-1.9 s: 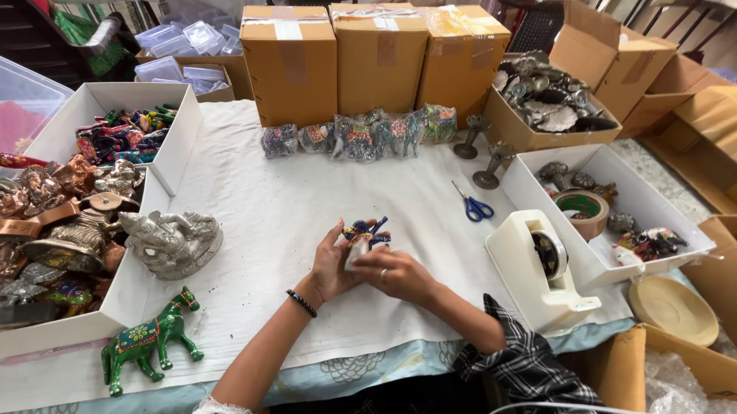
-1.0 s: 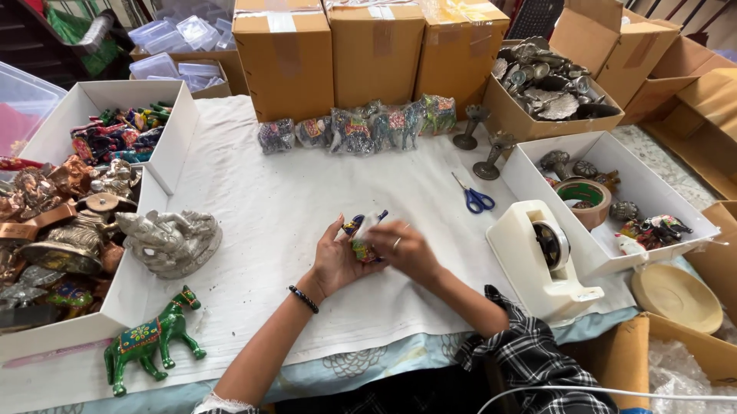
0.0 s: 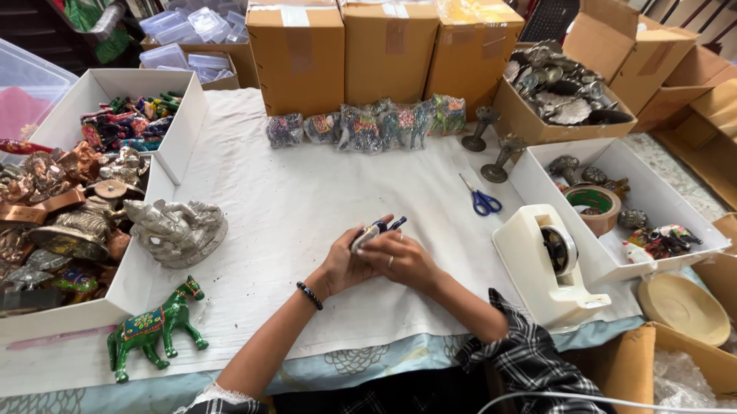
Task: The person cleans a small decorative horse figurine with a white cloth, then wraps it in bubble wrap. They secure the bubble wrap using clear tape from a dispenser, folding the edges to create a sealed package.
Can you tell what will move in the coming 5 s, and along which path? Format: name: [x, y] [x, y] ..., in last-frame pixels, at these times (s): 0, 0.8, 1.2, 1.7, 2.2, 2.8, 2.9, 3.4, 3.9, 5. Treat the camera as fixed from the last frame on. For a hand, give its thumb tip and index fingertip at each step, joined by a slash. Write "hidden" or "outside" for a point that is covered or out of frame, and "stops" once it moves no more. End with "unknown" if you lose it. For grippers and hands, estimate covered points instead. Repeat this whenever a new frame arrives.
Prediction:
blue painted horse figurine: [378, 233] [387, 248] [367, 237] [369, 244] [361, 271] [371, 251] [381, 234] [367, 248] [364, 242] [378, 246]
white cleaning cloth: [364, 239] [382, 234] [369, 222] [380, 237] [379, 255] [353, 245] [374, 223] [370, 224] [379, 221] [393, 224]
left hand: [359, 222]/[393, 220] [385, 246]/[386, 233] [378, 246]/[370, 226] [365, 235]/[370, 228] [361, 228]/[371, 233] [324, 211]/[354, 203] [348, 223]/[357, 205] [381, 256]/[374, 234] [380, 251]/[375, 237] [388, 257]/[374, 216]
right hand: [370, 261]/[361, 255] [399, 234]/[396, 231] [375, 247]/[363, 231] [380, 261]/[371, 257] [385, 266]/[375, 263] [365, 271]/[354, 247] [382, 242]/[380, 221] [383, 247]/[369, 228] [377, 242]/[383, 236] [405, 232]/[409, 225]

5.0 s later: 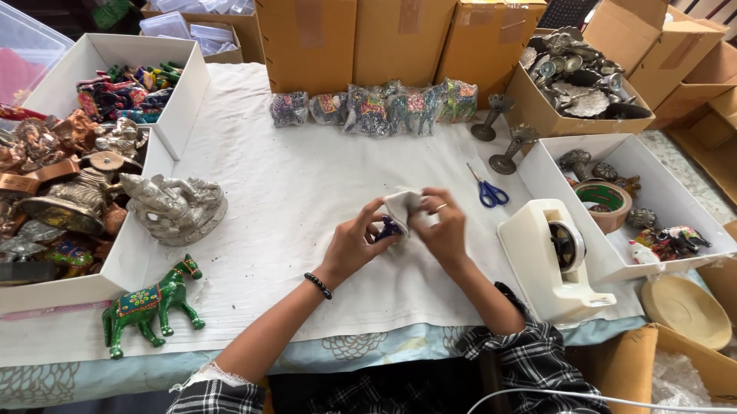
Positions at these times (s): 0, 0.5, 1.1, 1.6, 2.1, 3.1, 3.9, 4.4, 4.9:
blue painted horse figurine: [386, 228] [379, 219] [384, 231] [404, 224] [396, 221] [389, 245] [387, 234] [391, 232] [379, 237]
white cleaning cloth: [402, 207] [400, 211] [397, 219] [428, 197] [417, 202] [393, 214] [382, 219] [410, 215] [378, 220]
left hand: [395, 240]/[383, 197] [384, 231]/[373, 182] [391, 242]/[384, 191] [391, 230]/[389, 215] [385, 225]/[383, 214] [381, 220]/[377, 207] [375, 219]/[376, 204] [384, 217]/[379, 234] [366, 214]/[376, 201]
right hand: [414, 215]/[417, 208] [399, 228]/[398, 205] [402, 236]/[391, 210] [423, 214]/[419, 205] [393, 237]/[397, 198] [382, 239]/[386, 195] [385, 252]/[380, 208] [405, 218]/[403, 209] [388, 244]/[372, 214]

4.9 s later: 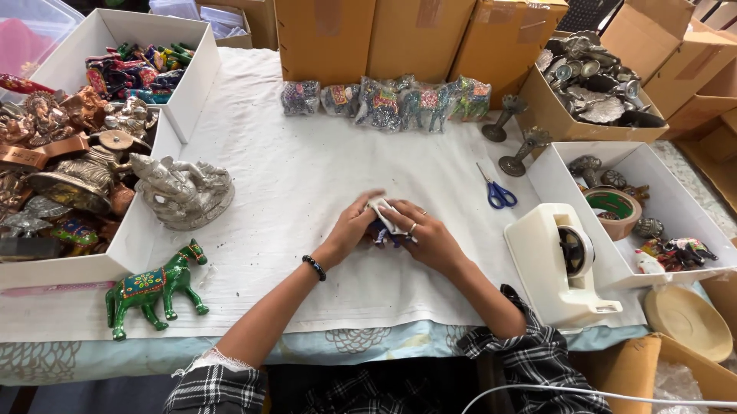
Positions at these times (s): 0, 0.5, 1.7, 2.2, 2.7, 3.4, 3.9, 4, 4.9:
blue painted horse figurine: [386, 231] [401, 215] [414, 260] [400, 234] [399, 222] [398, 229] [410, 220] [398, 220] [405, 220]
white cleaning cloth: [386, 214] [434, 208] [441, 216] [404, 215] [414, 220] [396, 219] [435, 197] [437, 183] [425, 215]
left hand: [374, 207]/[384, 194] [391, 216]/[394, 228] [407, 280]/[421, 243] [407, 247]/[403, 227] [401, 222]/[394, 207] [376, 202]/[385, 186] [395, 213]/[389, 237] [385, 204]/[384, 235] [391, 211]/[389, 232]
right hand: [395, 238]/[381, 207] [410, 213]/[427, 211] [449, 192]/[444, 200] [419, 215]/[399, 212] [401, 240]/[402, 227] [397, 237]/[390, 209] [446, 188]/[441, 196] [436, 207]/[435, 185] [409, 219]/[411, 221]

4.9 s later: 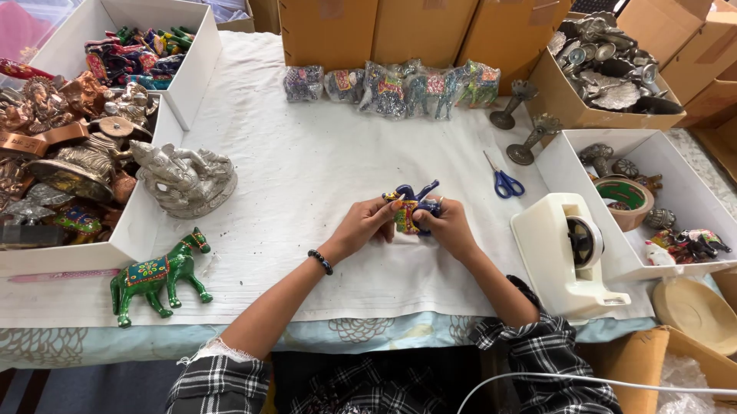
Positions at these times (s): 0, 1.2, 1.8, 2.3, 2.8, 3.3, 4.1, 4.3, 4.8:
blue painted horse figurine: [410, 212] [405, 210] [410, 211] [389, 221] [423, 201] [396, 228] [401, 213] [400, 221] [413, 225]
white cleaning cloth: [431, 207] [432, 198] [426, 227] [394, 205] [433, 234] [401, 194] [432, 165] [387, 196] [438, 238]
left hand: [396, 203]/[393, 223] [391, 198]/[389, 225] [391, 202]/[387, 235] [382, 194]/[376, 228] [397, 197]/[375, 234] [388, 197]/[386, 230] [387, 192]/[381, 228] [377, 189]/[381, 220] [401, 204]/[392, 229]
right hand: [414, 211]/[416, 213] [442, 183]/[425, 198] [412, 213]/[417, 212] [386, 234]/[385, 200] [416, 205]/[416, 203] [401, 257]/[402, 199] [428, 213]/[444, 173] [397, 227]/[395, 195] [428, 190]/[427, 212]

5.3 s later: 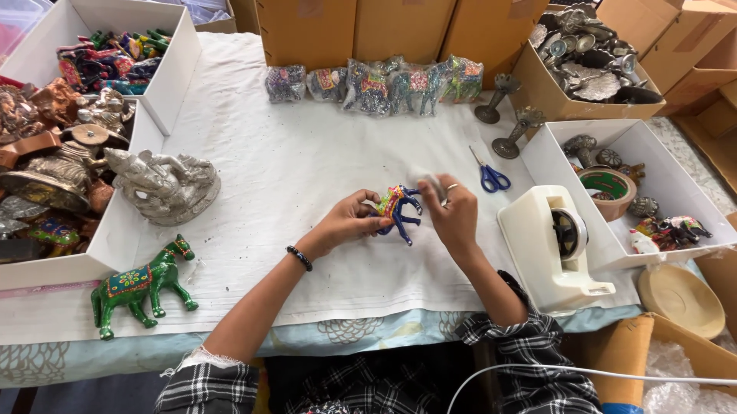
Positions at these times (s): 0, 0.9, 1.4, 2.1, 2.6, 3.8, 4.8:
blue painted horse figurine: [394, 210] [396, 209] [370, 204] [377, 205] [378, 204] [387, 221] [397, 233]
white cleaning cloth: [433, 189] [418, 203] [414, 192] [428, 173] [401, 201] [433, 186] [438, 190]
left hand: [387, 220]/[383, 206] [380, 196]/[384, 204] [359, 181]/[370, 192] [396, 222]/[371, 162] [390, 219]/[380, 187] [396, 234]/[401, 190] [395, 257]/[412, 196]
right hand: [421, 181]/[429, 183] [399, 203]/[400, 211] [425, 181]/[414, 192] [451, 175]/[436, 176] [412, 193]/[402, 187] [452, 173]/[449, 165] [450, 174]/[447, 167]

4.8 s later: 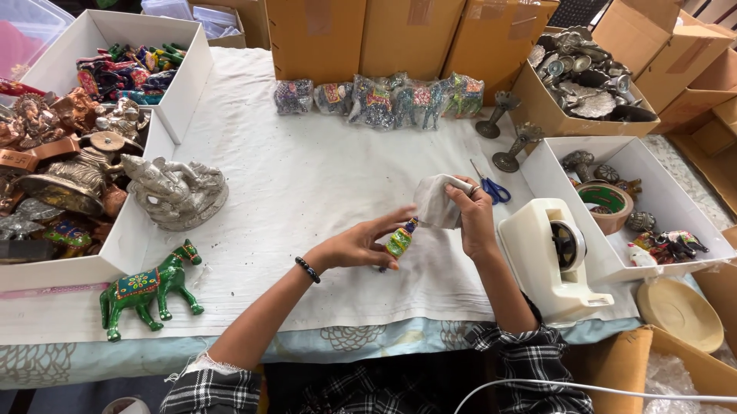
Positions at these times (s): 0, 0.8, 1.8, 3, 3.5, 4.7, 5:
blue painted horse figurine: [398, 241] [388, 226] stops
white cleaning cloth: [439, 201] [441, 190] [429, 197] [417, 220] [417, 244] [434, 220] [429, 219]
left hand: [396, 266]/[413, 207] [410, 253]/[397, 193] [411, 260]/[420, 219] [397, 247]/[400, 192] [409, 269]/[424, 215] [424, 290]/[409, 209] [415, 245]/[401, 199]
right hand: [450, 186]/[448, 179] [458, 179]/[452, 173] [443, 195]/[445, 175] [438, 222]/[441, 211] [430, 234]/[443, 207] [468, 186]/[466, 196] [467, 187]/[464, 196]

